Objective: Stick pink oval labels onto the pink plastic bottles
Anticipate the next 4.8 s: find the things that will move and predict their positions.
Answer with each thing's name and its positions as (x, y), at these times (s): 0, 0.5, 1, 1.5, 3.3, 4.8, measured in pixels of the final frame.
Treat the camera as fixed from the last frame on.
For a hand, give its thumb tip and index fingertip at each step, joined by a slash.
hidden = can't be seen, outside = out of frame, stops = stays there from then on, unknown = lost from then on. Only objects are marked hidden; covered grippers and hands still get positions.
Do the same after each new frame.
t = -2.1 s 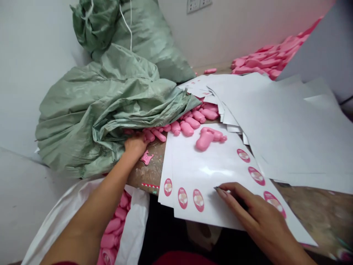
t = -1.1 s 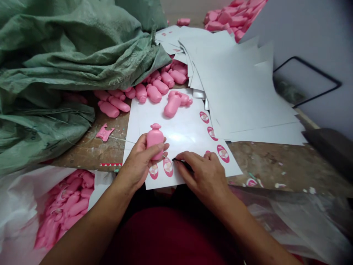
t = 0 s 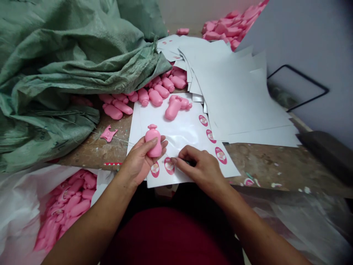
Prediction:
small black blade tool: (186, 161) hidden hidden hidden (186, 157) (169, 161)
pink plastic bottle: (153, 141) (168, 155) (169, 157) (169, 157) hidden hidden
pink plastic bottle: (113, 111) (113, 111) (113, 111) (113, 111) (119, 112) (147, 140)
left hand: (159, 138)/(158, 133) (162, 138)/(171, 138) (159, 138)/(176, 140) (178, 160)/(176, 144) (125, 115)/(120, 97) (151, 135)/(153, 132)
right hand: (174, 158)/(182, 163) (181, 151)/(182, 157) (178, 152)/(182, 159) (180, 151)/(183, 157) (178, 155)/(177, 157) (166, 157)/(165, 160)

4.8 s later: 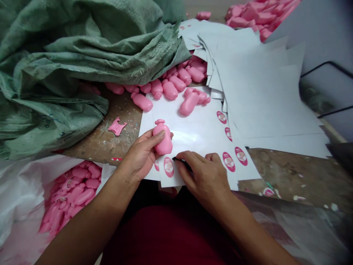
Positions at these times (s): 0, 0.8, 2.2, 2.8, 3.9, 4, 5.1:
small black blade tool: (183, 163) (181, 161) hidden hidden hidden (227, 162) (207, 163)
pink plastic bottle: (162, 138) (163, 139) (190, 163) (190, 163) hidden hidden hidden
pink plastic bottle: (189, 104) (189, 104) (189, 104) (189, 104) (189, 104) (189, 104) (181, 138)
pink oval label: (169, 167) (169, 167) (182, 164) (179, 162) hidden hidden hidden
left hand: (166, 132)/(167, 128) (166, 133)/(168, 129) (166, 136)/(185, 139) (174, 139)/(186, 141) (150, 151)/(149, 134) (178, 131)/(174, 116) (192, 135)/(187, 126)
right hand: (181, 158)/(177, 160) (177, 158)/(175, 160) (192, 155)/(191, 162) (188, 154)/(190, 162) (225, 150)/(220, 159) (212, 156)/(208, 163) (203, 157)/(200, 162)

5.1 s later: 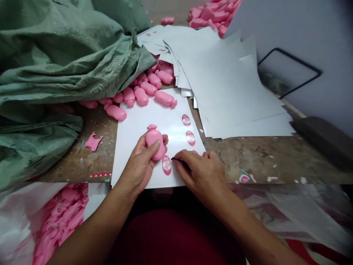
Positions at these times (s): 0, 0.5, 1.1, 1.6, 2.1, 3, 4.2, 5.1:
small black blade tool: (181, 163) (183, 162) (181, 161) (180, 160) (180, 162) hidden hidden (198, 163)
pink plastic bottle: (155, 143) (155, 143) (155, 144) (156, 144) (154, 143) (167, 163) hidden hidden
pink plastic bottle: (115, 112) (115, 112) (115, 112) (115, 112) (115, 112) (115, 112) (115, 112) (170, 143)
left hand: (160, 140)/(157, 131) (158, 140)/(155, 131) (159, 139)/(157, 132) (160, 141)/(158, 133) (157, 139)/(155, 131) (153, 142)/(176, 146) (67, 174)/(67, 152) (184, 145)/(174, 131)
right hand: (177, 158)/(176, 162) (177, 158)/(176, 160) (176, 156)/(177, 161) (174, 155)/(174, 159) (171, 158)/(177, 161) (176, 159)/(181, 166) (185, 148)/(185, 153) (191, 158)/(190, 161)

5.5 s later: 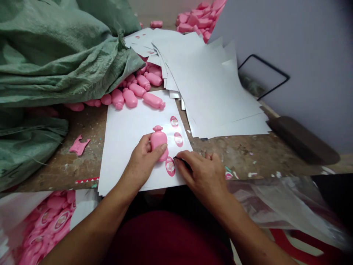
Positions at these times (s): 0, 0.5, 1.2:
pink plastic bottle: (159, 143) (152, 140) (158, 151)
left hand: (165, 143)/(161, 136) (158, 137)/(158, 135) (164, 142)/(164, 136)

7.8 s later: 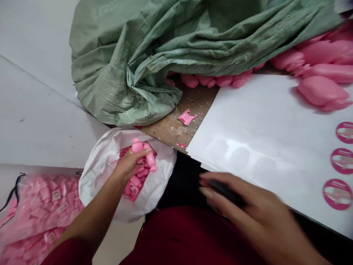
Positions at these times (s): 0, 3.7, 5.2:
small black blade tool: hidden (252, 196) (197, 187)
pink plastic bottle: (137, 149) (115, 164) (145, 175)
pink plastic bottle with label: (150, 157) (145, 168) (168, 194)
left hand: (152, 148)/(150, 152) (132, 173)/(131, 162) (152, 183)/(156, 178)

